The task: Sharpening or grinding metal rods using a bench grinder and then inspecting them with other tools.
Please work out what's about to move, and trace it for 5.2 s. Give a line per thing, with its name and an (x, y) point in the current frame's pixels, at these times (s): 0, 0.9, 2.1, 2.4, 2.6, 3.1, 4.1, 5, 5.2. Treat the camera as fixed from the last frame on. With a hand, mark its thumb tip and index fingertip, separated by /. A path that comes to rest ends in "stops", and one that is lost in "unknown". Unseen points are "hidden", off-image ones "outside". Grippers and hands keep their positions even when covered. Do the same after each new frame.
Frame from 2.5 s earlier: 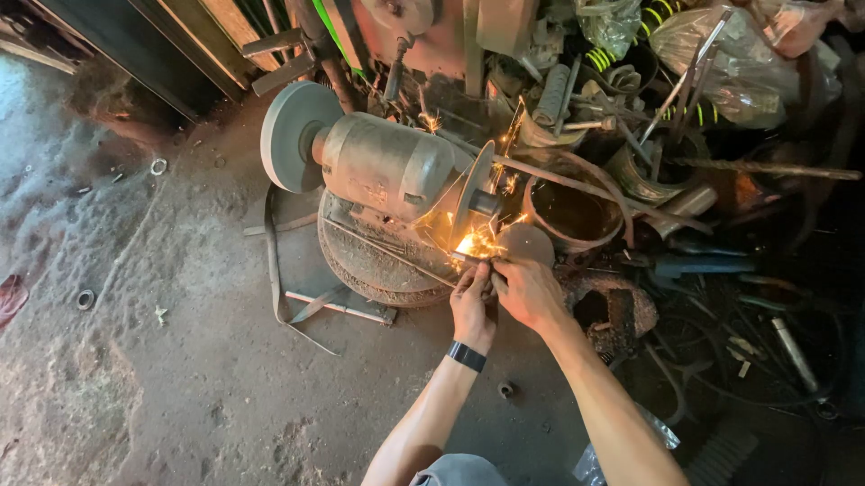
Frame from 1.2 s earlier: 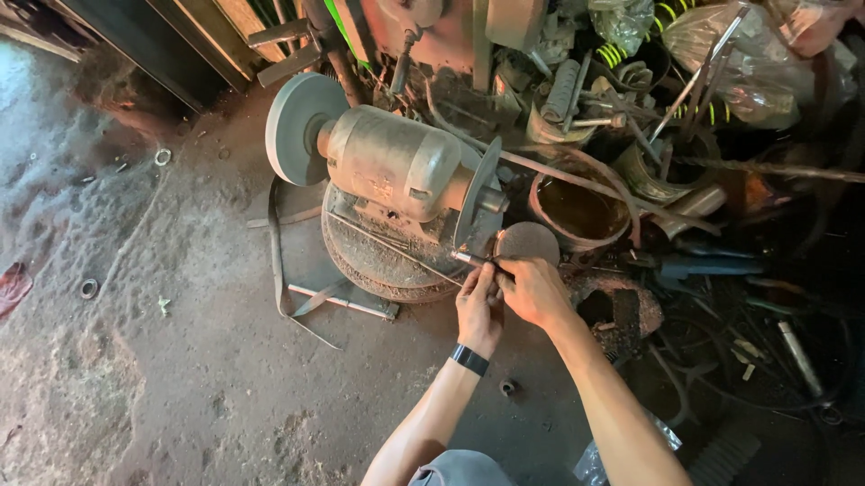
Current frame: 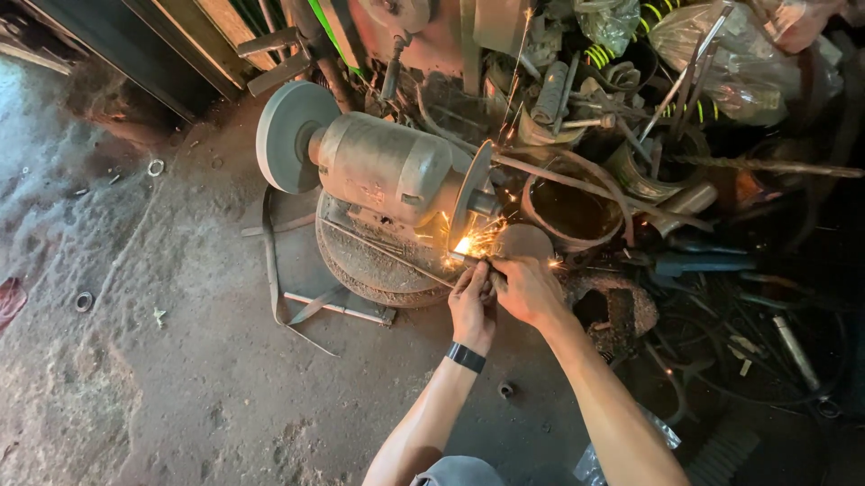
short dark metal rod with shiny tip: (480, 263) (491, 277) (483, 265) (482, 263) (483, 261) (484, 262) stops
left hand: (480, 266)/(485, 269) (496, 286)/(500, 273) (479, 267)/(481, 273) (479, 265)/(481, 271) (480, 264)/(480, 272) (480, 264)/(484, 270) (480, 266)/(481, 274) (485, 275)/(490, 268) (487, 272)/(494, 267)
right hand: (491, 275)/(493, 264) (505, 288)/(506, 269) (491, 277)/(498, 273) (492, 277)/(498, 265) stops

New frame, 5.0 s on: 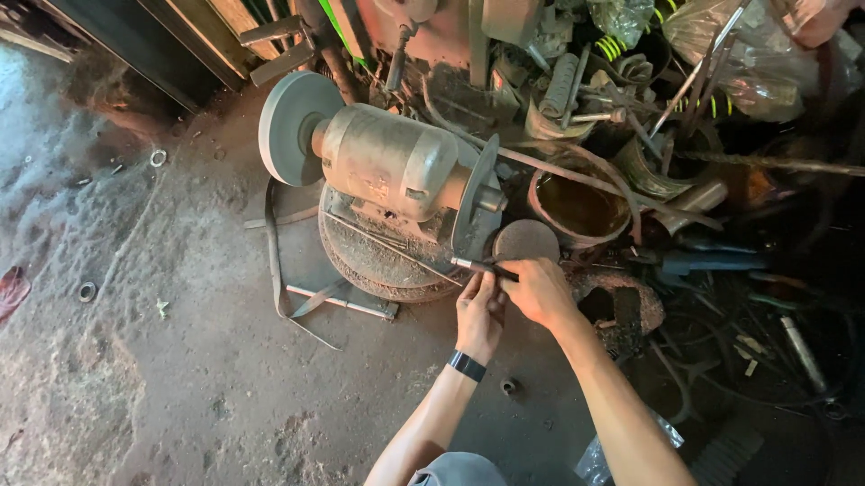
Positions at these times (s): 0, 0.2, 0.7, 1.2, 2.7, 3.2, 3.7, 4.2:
short dark metal rod with shiny tip: (485, 269) (486, 266) (488, 269) (486, 264) (491, 288) (536, 262) (581, 237) (570, 301)
left hand: (486, 274)/(491, 266) (489, 270)/(495, 265) (488, 271)/(492, 272) (486, 266)/(490, 265) (492, 297)/(507, 294) (529, 362)/(545, 363) (536, 350)/(544, 353) (572, 345)/(579, 311)
right hand: (496, 278)/(499, 268) (499, 275)/(502, 271) (498, 279)/(503, 272) (497, 275)/(503, 268) (513, 285)/(517, 277) (589, 234)/(588, 236) (598, 250)/(603, 248) (593, 325)/(606, 300)

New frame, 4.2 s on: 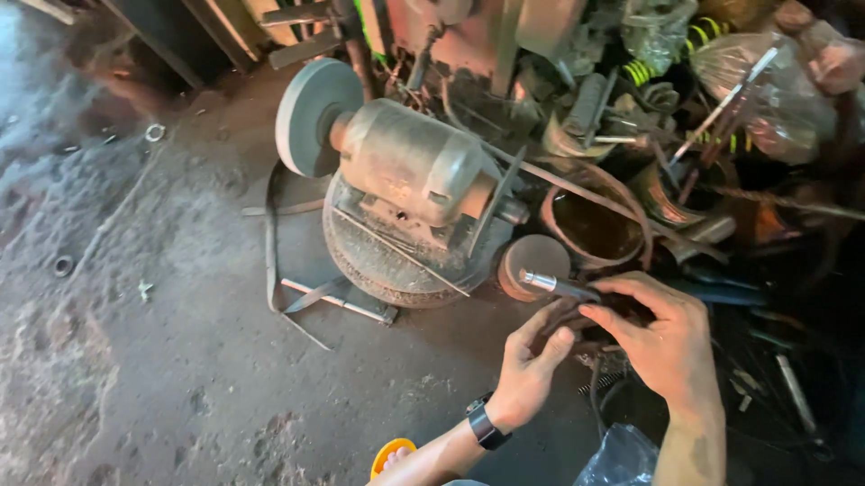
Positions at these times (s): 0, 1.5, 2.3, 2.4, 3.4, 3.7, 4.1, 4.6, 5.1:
short dark metal rod with shiny tip: (565, 289) (475, 273) stops
left hand: (566, 331)/(572, 300) (477, 277)/(483, 274) (477, 273)/(483, 271) (476, 273)/(482, 270) (475, 274)/(479, 277) (474, 274)/(481, 275) (480, 284)/(487, 281) (483, 280)/(488, 274) (480, 277)/(485, 279)
right hand: (587, 312)/(600, 288) (490, 286)/(494, 273) (491, 283)/(494, 274) (490, 283)/(494, 274) (488, 284)/(490, 273) (486, 281)/(490, 273) (492, 291)/(495, 274) stops

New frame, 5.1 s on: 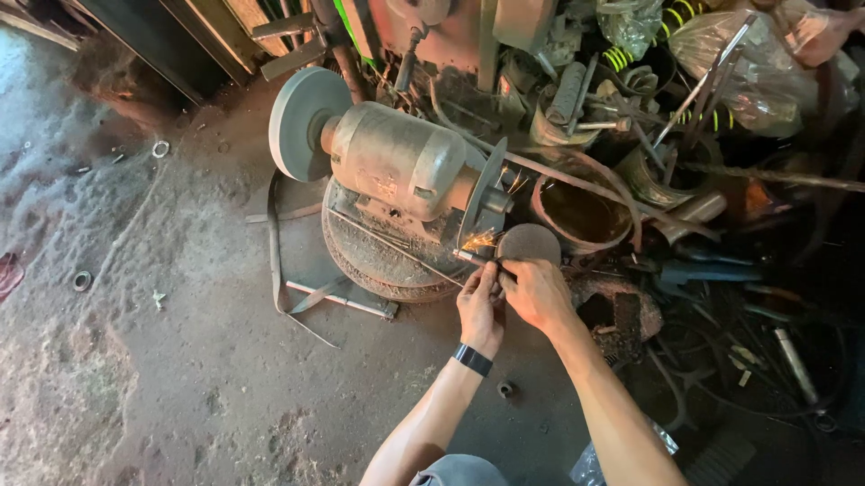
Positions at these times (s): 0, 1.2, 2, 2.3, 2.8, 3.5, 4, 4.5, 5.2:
short dark metal rod with shiny tip: (487, 263) (482, 261) (490, 267) (486, 265) (482, 262) (481, 261) (482, 259) (490, 297) (503, 328)
left hand: (488, 266)/(492, 268) (483, 263)/(487, 266) (493, 273)/(498, 262) (490, 271)/(494, 269) (484, 266)/(488, 267) (483, 263)/(487, 268) (482, 261)/(487, 267) (505, 309)/(515, 290) (518, 343)/(532, 317)
right hand: (499, 276)/(503, 267) (493, 274)/(499, 266) (499, 277)/(503, 261) (501, 278)/(504, 270) (496, 277)/(500, 269) (494, 273)/(498, 264) (495, 273)/(499, 263) (522, 315)/(523, 285) (532, 346)/(537, 312)

